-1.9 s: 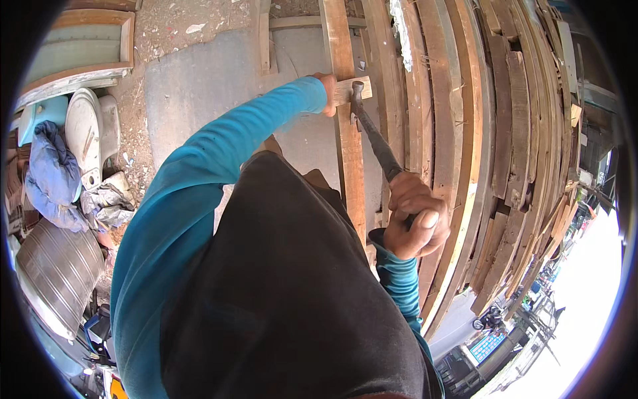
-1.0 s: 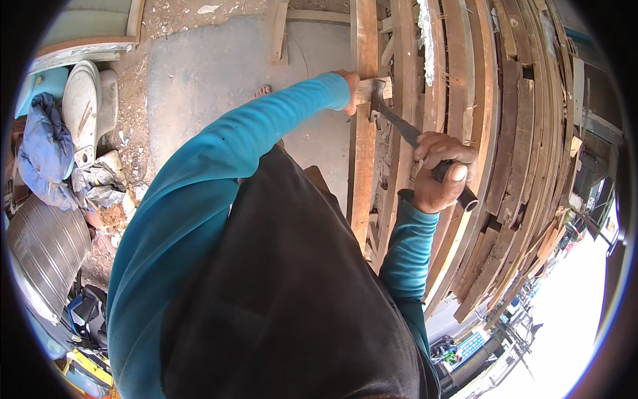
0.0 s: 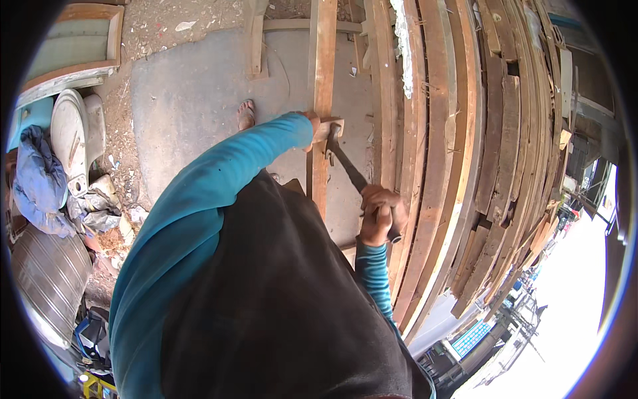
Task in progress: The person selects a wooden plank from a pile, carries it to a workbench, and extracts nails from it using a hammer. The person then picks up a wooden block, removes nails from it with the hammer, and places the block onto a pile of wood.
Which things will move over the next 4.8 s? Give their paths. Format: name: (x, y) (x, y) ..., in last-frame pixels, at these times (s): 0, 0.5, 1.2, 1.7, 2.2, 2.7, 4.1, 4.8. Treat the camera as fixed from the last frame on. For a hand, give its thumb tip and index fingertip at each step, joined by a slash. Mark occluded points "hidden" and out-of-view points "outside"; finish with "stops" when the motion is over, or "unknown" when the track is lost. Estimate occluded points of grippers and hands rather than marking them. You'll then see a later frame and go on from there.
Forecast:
claw hammer with metal pipe handle: (357, 178) (441, 168) (503, 163) (481, 187) (445, 221) (433, 196) (395, 254) (422, 227)
small wooden block: (326, 130) (352, 97) (357, 115) (380, 116) (347, 133) (354, 135) (345, 155) (354, 137)
left hand: (302, 149)/(308, 124) (328, 111)/(328, 85) (339, 132)/(335, 101) (350, 143)/(348, 116) (333, 155)/(330, 127) (321, 168)/(321, 139) (325, 178)/(322, 153) (329, 167)/(329, 143)
right hand: (392, 203)/(375, 201) (447, 157)/(441, 160) (513, 169)/(499, 170) (475, 195)/(468, 193) (449, 232)/(438, 232) (466, 220)/(443, 223) (424, 269)/(407, 267) (454, 226)/(434, 228)

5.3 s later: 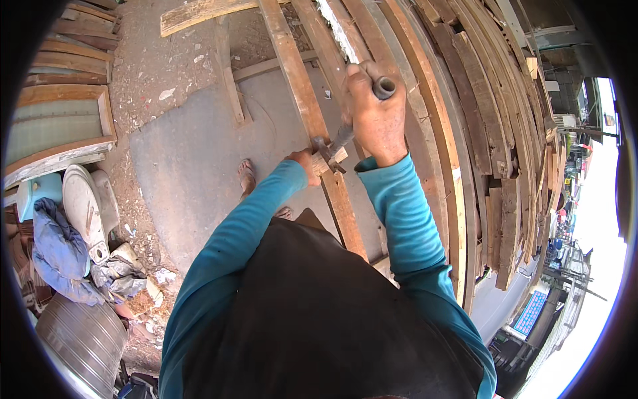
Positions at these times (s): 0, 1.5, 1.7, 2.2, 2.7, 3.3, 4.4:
claw hammer with metal pipe handle: (346, 134) (408, 269) (393, 319) (382, 350) (398, 327) (441, 276) (511, 276)
small wooden block: (327, 159) (322, 181) (331, 201) (370, 232) (397, 196) (464, 116) (502, 165)
left hand: (315, 181)/(309, 158) (309, 196)/(314, 180) (316, 217)/(322, 195) (353, 242)/(371, 220) (382, 201)/(401, 182) (448, 119)/(466, 105) (495, 167)/(505, 156)
right hand: (349, 72)/(354, 95) (423, 281)/(406, 277) (406, 333)/(394, 328) (391, 362)/(383, 356) (411, 348)/(402, 343) (459, 316)/(443, 308) (515, 306)/(505, 295)

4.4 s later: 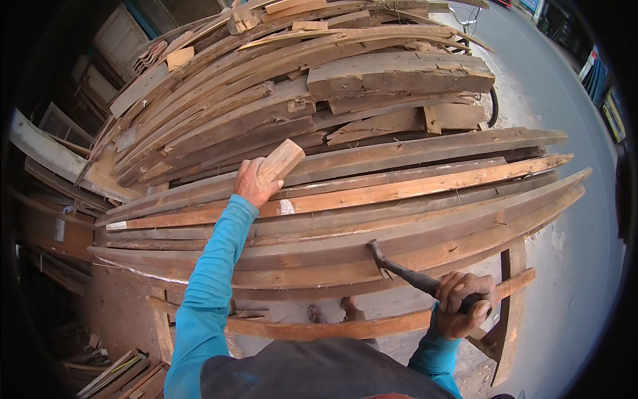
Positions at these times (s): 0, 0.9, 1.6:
claw hammer with metal pipe handle: (421, 281) (397, 380) outside
small wooden block: (280, 163) (323, 368) outside
left hand: (280, 183)/(266, 158) (333, 375)/(327, 358) outside
right hand: (487, 309)/(462, 290) (432, 392)/(421, 386) outside

